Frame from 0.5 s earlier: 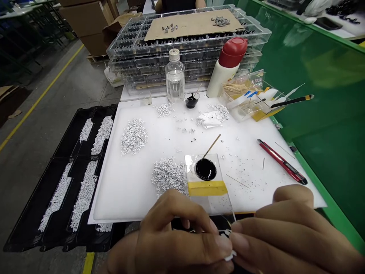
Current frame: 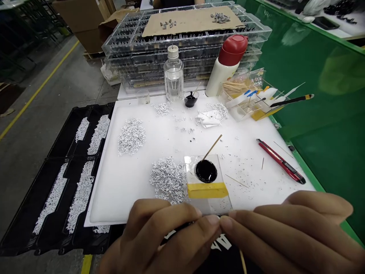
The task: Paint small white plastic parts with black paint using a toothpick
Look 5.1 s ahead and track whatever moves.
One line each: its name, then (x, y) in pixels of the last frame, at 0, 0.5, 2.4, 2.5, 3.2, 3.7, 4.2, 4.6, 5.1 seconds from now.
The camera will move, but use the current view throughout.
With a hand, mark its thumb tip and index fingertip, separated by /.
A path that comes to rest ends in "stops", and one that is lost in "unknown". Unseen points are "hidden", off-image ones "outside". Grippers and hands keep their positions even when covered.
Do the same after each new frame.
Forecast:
thin wooden toothpick: hidden (259, 195) (230, 178) (230, 178) (241, 197) (235, 196) (233, 194) (235, 195) (254, 188)
small white plastic part: (217, 217) (206, 186) (202, 183) stops

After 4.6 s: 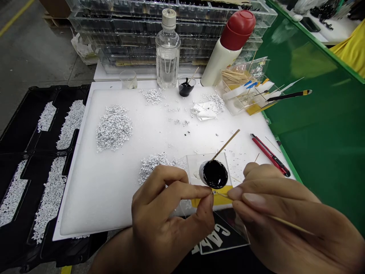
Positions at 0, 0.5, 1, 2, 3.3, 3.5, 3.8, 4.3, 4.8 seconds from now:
thin wooden toothpick: (267, 215) (296, 206) (270, 193) (274, 202) (275, 200) (267, 196) (263, 193) (276, 205) (270, 209)
right hand: (224, 190)/(224, 197) (233, 185)/(239, 174) (230, 186)/(231, 177) (231, 189)/(232, 186) (228, 193)/(230, 186) (215, 210)/(234, 186) (226, 193)/(228, 182) (229, 189)/(225, 190) (223, 195)/(223, 196)

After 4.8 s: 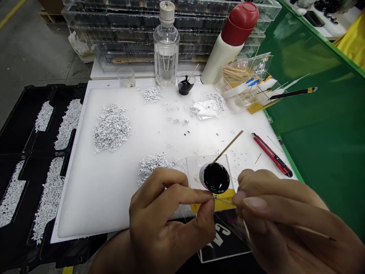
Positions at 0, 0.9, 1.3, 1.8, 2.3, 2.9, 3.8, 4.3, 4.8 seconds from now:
thin wooden toothpick: (275, 218) (270, 198) (267, 194) (279, 217) (272, 214) (289, 217) (281, 220) stops
right hand: (223, 200)/(223, 203) (231, 191)/(238, 184) (231, 189)/(228, 180) (240, 198)/(232, 206) (234, 195)/(226, 200) (234, 198)/(235, 197) (238, 193)/(241, 203) (210, 220)/(238, 201) (217, 208)/(234, 209)

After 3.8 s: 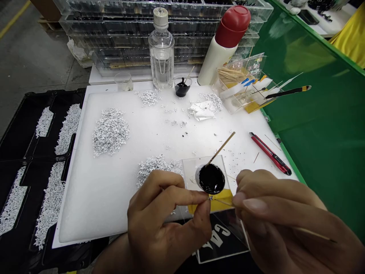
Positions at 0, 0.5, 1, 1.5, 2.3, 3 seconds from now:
right hand: (233, 195)/(234, 205) (205, 223)/(230, 204) (212, 211)/(228, 211) unknown

